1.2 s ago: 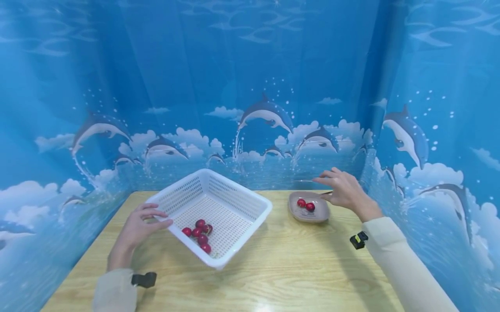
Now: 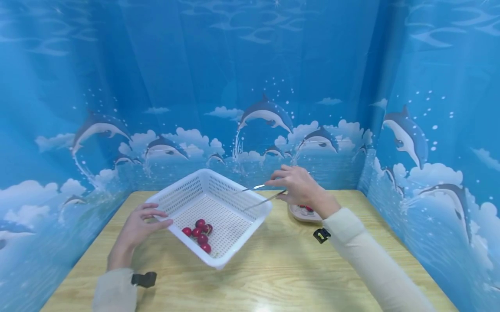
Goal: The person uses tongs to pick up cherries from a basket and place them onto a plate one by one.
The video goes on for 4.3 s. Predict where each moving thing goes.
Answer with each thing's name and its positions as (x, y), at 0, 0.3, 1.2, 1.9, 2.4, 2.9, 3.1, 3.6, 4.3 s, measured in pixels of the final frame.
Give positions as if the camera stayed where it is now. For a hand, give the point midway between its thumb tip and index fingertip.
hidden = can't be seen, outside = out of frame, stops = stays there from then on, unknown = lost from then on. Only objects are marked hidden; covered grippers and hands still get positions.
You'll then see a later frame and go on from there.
metal tongs: (267, 192) (256, 197) (237, 207) (228, 216) (224, 219) (222, 221) (222, 221) (224, 218) (233, 214)
red cherry: (205, 248) (205, 248) (205, 248) (205, 248) (205, 248) (205, 248) (207, 247) (207, 246) (212, 236)
right hand: (269, 193) (260, 197) (238, 207) (228, 217) (226, 222) (223, 222) (224, 223) (225, 221) (233, 214)

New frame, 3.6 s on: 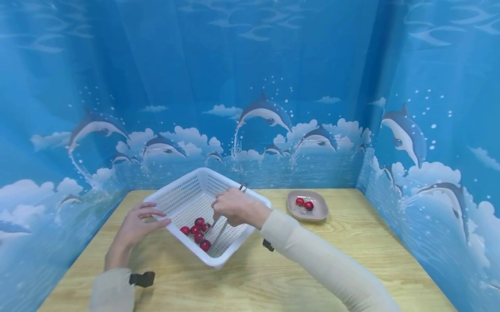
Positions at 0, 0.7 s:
metal tongs: (223, 218) (232, 213)
red cherry: (205, 245) (211, 235)
right hand: (224, 220) (232, 213)

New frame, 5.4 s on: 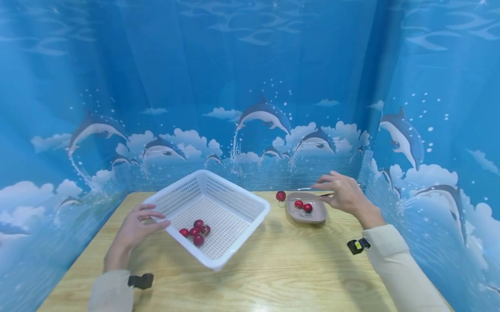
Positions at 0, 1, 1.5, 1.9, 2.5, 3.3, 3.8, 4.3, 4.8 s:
metal tongs: (319, 192) (330, 197) (333, 200) (336, 203) (334, 206) (332, 204) (327, 199) (316, 194) (308, 192)
red cherry: (280, 196) (296, 199) (299, 202) (301, 205) (300, 208) stops
right hand: (314, 195) (328, 200) (332, 203) (331, 206) (331, 209) (330, 206) (323, 201) (314, 197) (304, 195)

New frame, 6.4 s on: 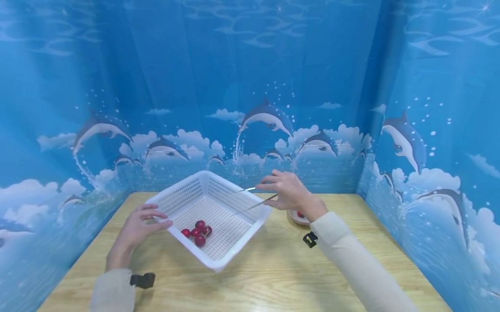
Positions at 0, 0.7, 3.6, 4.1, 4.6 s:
metal tongs: (260, 195) (242, 198) (232, 202) (241, 196) (249, 193)
dark red cherry: (207, 231) (207, 231) (211, 220) (216, 211) (223, 206)
right hand: (258, 197) (242, 199) (232, 204) (240, 198) (250, 195)

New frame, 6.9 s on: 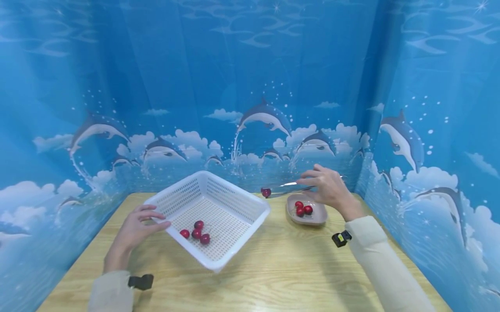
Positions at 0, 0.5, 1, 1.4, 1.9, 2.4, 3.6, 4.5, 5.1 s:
metal tongs: (301, 186) (312, 188) (318, 192) (322, 196) (325, 199) (327, 202) (330, 209) (326, 201) (314, 194)
dark red cherry: (266, 192) (276, 193) (282, 197) (285, 199) (289, 203) (293, 206) (301, 214) stops
right hand: (298, 189) (309, 191) (314, 195) (317, 198) (321, 201) (323, 205) (328, 211) (322, 204) (309, 197)

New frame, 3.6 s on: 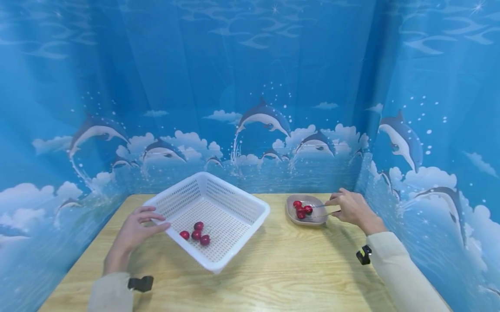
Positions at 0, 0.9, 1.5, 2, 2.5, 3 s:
metal tongs: (330, 209) (325, 201) (313, 194) (299, 190) (287, 190) (270, 193)
right hand: (328, 211) (321, 204) (309, 197) (298, 193) (285, 192) (271, 194)

